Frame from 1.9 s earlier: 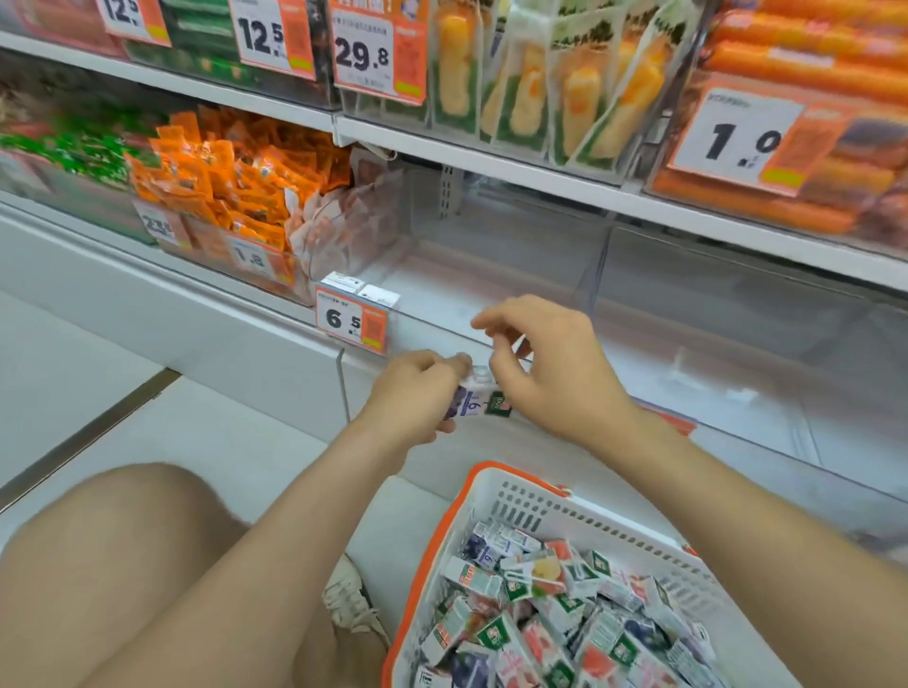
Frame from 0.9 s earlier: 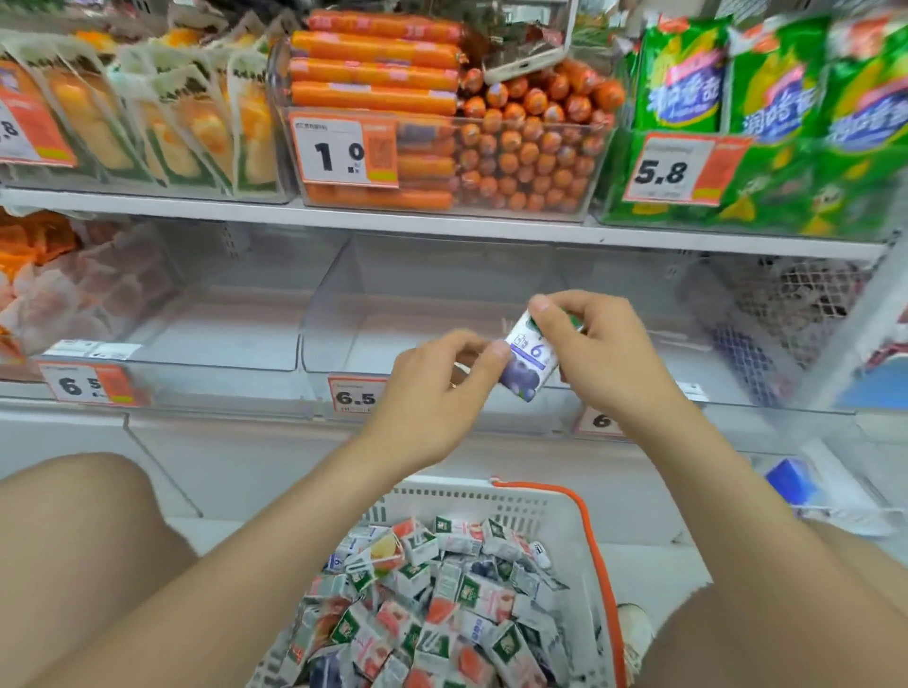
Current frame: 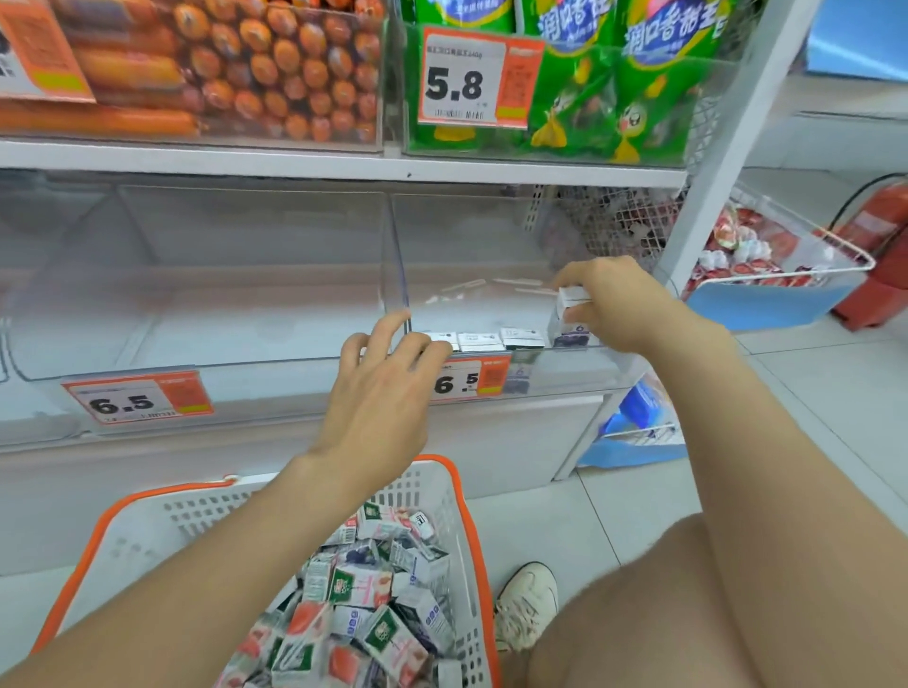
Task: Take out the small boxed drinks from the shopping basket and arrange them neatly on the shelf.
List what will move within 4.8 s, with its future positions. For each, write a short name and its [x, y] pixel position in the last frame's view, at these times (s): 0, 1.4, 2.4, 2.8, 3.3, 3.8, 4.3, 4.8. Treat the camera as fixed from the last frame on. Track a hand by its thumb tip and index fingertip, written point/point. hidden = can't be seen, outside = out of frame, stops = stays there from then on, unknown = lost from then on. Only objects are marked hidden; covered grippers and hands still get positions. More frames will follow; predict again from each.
blueberry drink carton: [570, 318] [551, 365] stops
pink peach drink carton: hidden hidden [265, 600] [141, 535] outside outside outside outside
pink peach drink carton: hidden hidden [331, 597] [210, 527] outside outside outside outside
left hand: [393, 400]/[432, 354] [311, 625]/[324, 608] [262, 586]/[265, 563] [140, 493]/[137, 493] outside outside outside [118, 594]/[132, 582]
right hand: [570, 316]/[558, 287] [395, 589]/[398, 606] [319, 605]/[317, 548] [180, 503]/[193, 462] outside outside outside [282, 557]/[284, 569]

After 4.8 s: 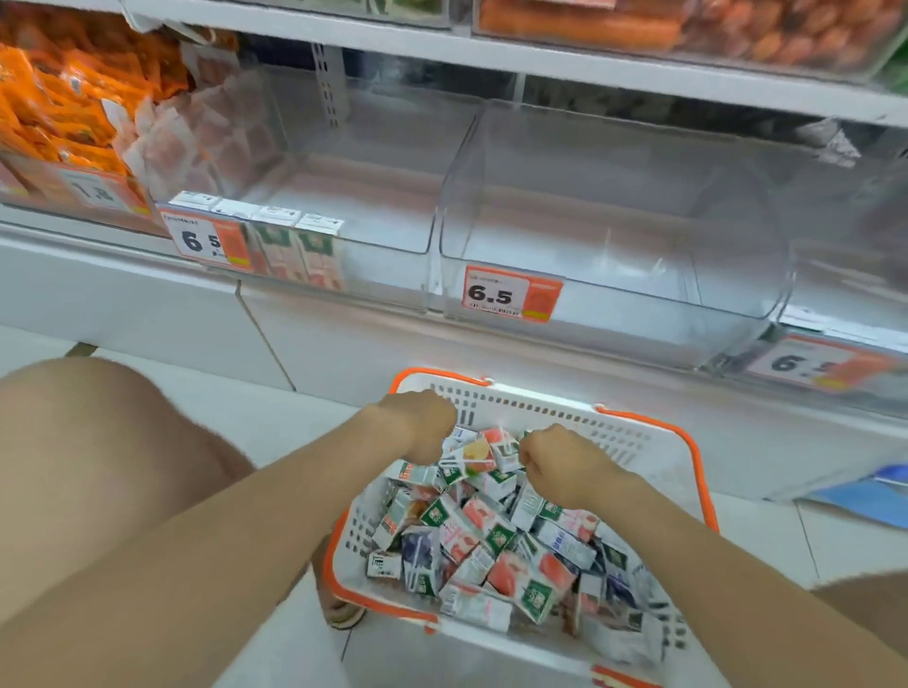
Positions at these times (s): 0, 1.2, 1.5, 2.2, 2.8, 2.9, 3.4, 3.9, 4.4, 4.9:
orange fruit drink carton: [471, 458] [462, 439] [443, 433] [332, 325] [361, 279] [414, 287] [523, 233] [474, 251] [480, 268] [480, 268]
pink peach drink carton: [502, 448] [521, 440] [512, 450] [373, 211] [364, 250] stops
left hand: [426, 441]/[436, 436] [461, 445]/[442, 420] [469, 415]/[459, 404] [357, 316]/[328, 222] [381, 248]/[350, 252] [408, 245]/[373, 258] [459, 236]/[474, 222] [403, 278]/[426, 232] [421, 286]/[440, 231] [467, 481]/[491, 474]
right hand: [543, 464]/[543, 475] [541, 401]/[532, 412] [504, 389]/[513, 397] [388, 211]/[383, 196] [377, 289]/[379, 235] [390, 348]/[413, 265] [524, 212]/[521, 200] [478, 245]/[483, 241] [522, 262]/[504, 248] [613, 494]/[613, 506]

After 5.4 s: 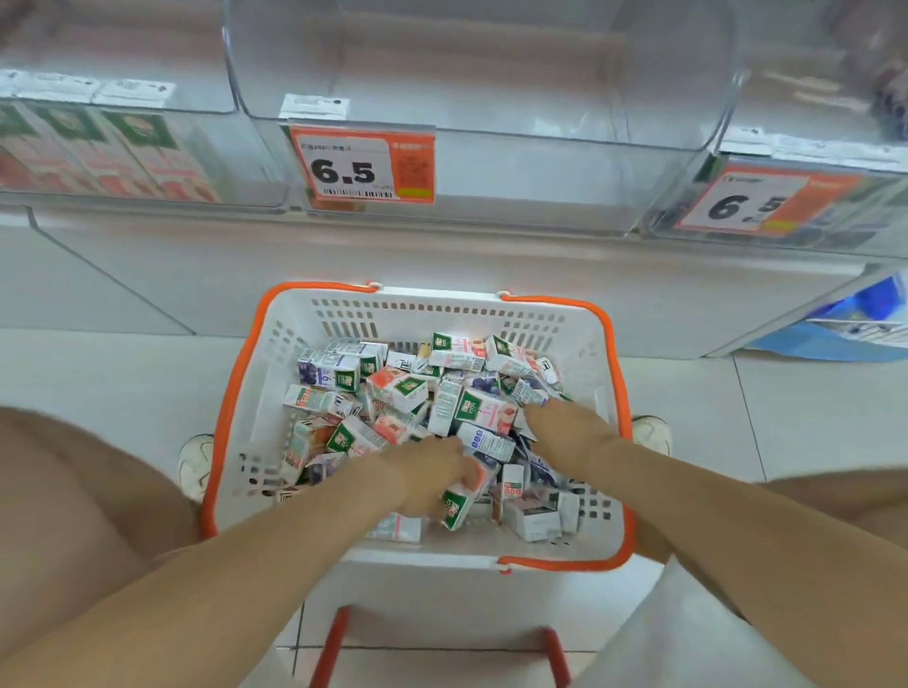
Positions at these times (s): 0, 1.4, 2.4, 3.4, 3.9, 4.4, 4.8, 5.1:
pink peach drink carton: [464, 494] [317, 242] [150, 55] [225, 154] stops
blueberry drink carton: hidden [431, 266] [331, 97] [797, 97] outside outside outside outside
left hand: [438, 512]/[469, 483] [318, 231]/[331, 197] [128, 66]/[140, 0] [794, 117]/[785, 87] [794, 213]/[820, 169] [751, 200]/[819, 174] [518, 355]/[546, 370] [438, 445]/[459, 443]
right hand: [547, 437]/[541, 430] [422, 193]/[384, 176] [327, 32]/outside outside/[843, 13] outside outside [634, 380]/[610, 399] [564, 443]/[582, 457]

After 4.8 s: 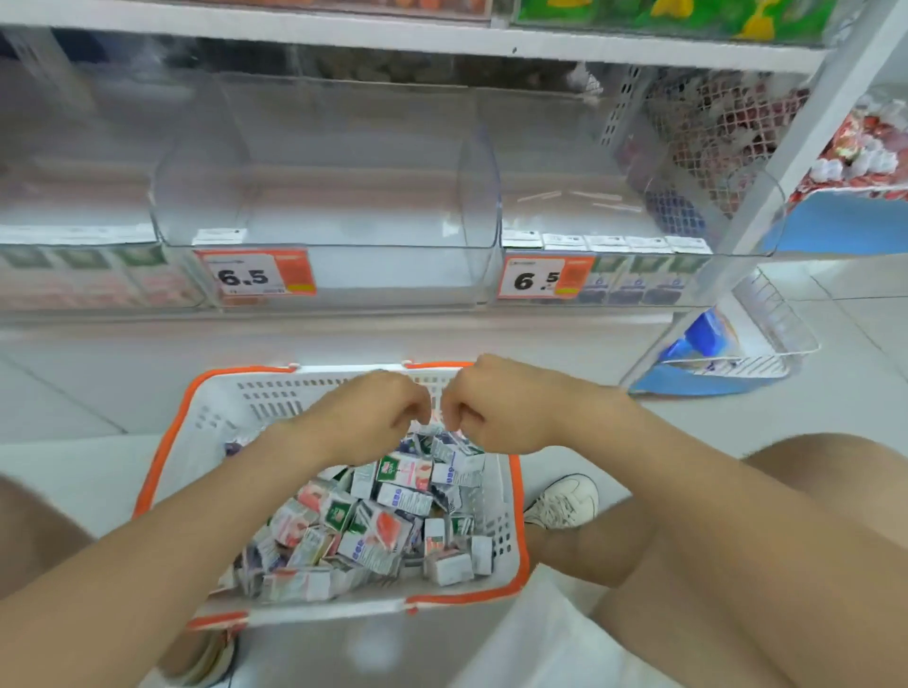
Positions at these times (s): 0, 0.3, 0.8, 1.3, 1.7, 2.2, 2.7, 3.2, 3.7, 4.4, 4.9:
pink peach drink carton: hidden hidden hidden [335, 451] [270, 387] [140, 367] outside outside outside outside outside
pink peach drink carton: hidden hidden hidden [397, 425] [352, 360] [276, 319] [19, 207] outside outside outside outside
left hand: [397, 406]/[424, 417] [351, 505]/[373, 502] [360, 540]/[388, 506] [355, 452]/[352, 433] [267, 393]/[265, 370] [152, 348]/[146, 340] outside outside outside outside [104, 388]/[96, 371]
right hand: [473, 411]/[465, 431] [456, 483]/[473, 493] [467, 564]/[419, 570] [413, 442]/[395, 409] [364, 321]/[391, 337] [313, 285]/[282, 298] [64, 225]/[45, 177] outside outside outside [83, 350]/[79, 371]

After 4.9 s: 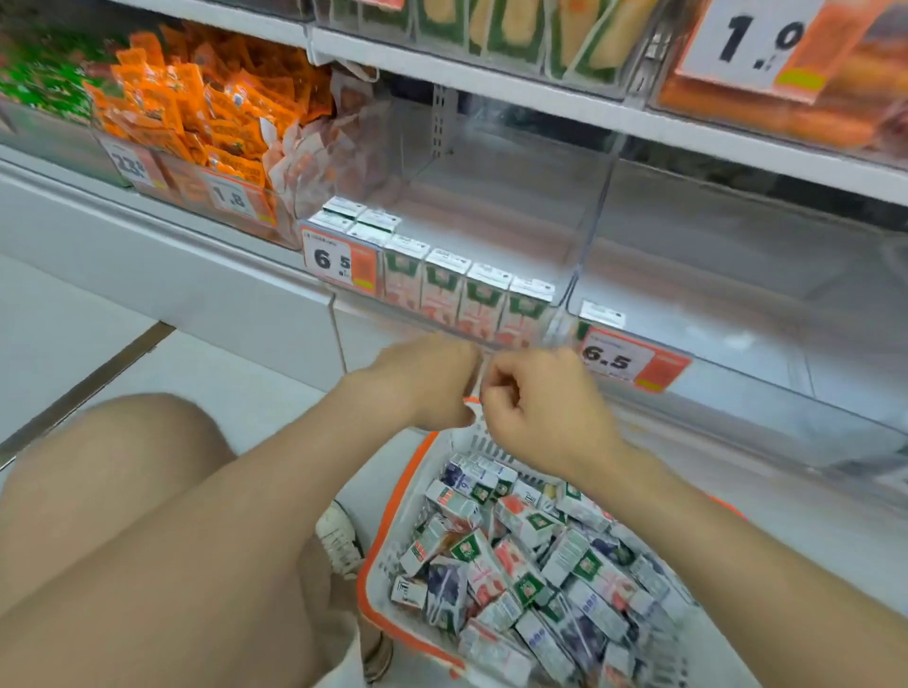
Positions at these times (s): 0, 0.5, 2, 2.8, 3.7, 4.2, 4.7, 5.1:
blueberry drink carton: hidden hidden [480, 383] [401, 282] [892, 395] outside outside outside
pink peach drink carton: hidden [538, 526] [560, 434] [415, 236] [424, 236] stops
left hand: [466, 413]/[462, 394] [441, 508]/[457, 507] [485, 363]/[500, 348] [377, 269]/[385, 256] [846, 368]/[855, 342] outside outside outside
right hand: [504, 393]/[492, 408] [568, 565]/[578, 581] [565, 397]/[568, 369] [437, 236]/[421, 241] outside outside outside outside

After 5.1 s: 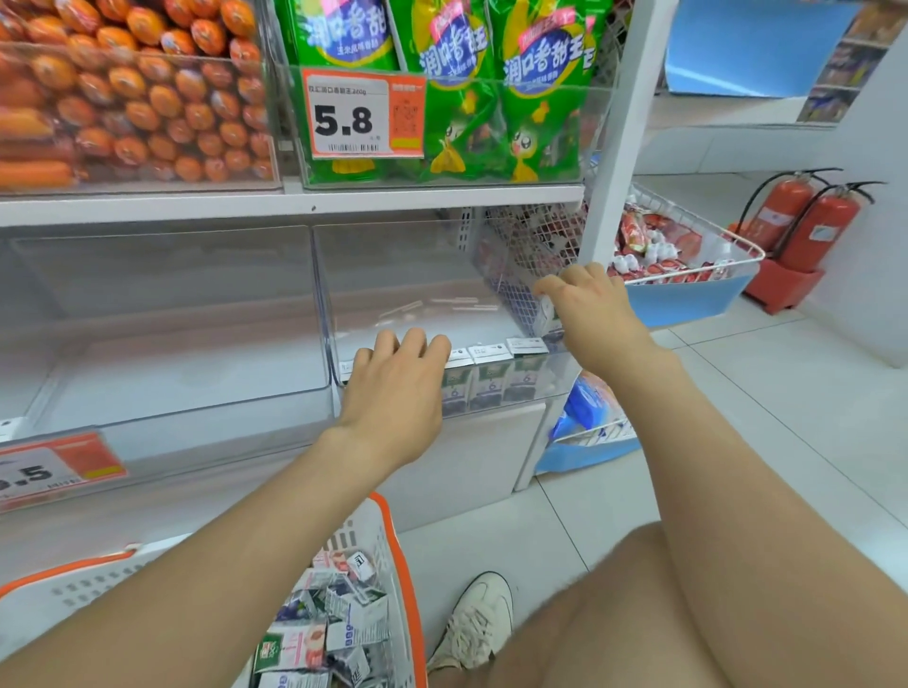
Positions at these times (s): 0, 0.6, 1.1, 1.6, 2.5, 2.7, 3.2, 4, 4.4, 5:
blueberry drink carton: [550, 315] [552, 346] [554, 372] [554, 372] [554, 372] [554, 372] [554, 372] hidden hidden hidden
pink peach drink carton: hidden hidden hidden hidden outside [210, 680] [127, 531] outside outside outside
left hand: [425, 377]/[437, 355] [427, 387]/[450, 360] [233, 638]/[256, 621] outside outside [135, 663]/[129, 627] outside outside outside outside
right hand: [590, 319]/[546, 285] [542, 353]/[514, 325] [295, 681]/[310, 679] outside outside [199, 684]/[200, 629] [124, 549]/[162, 527] outside outside outside

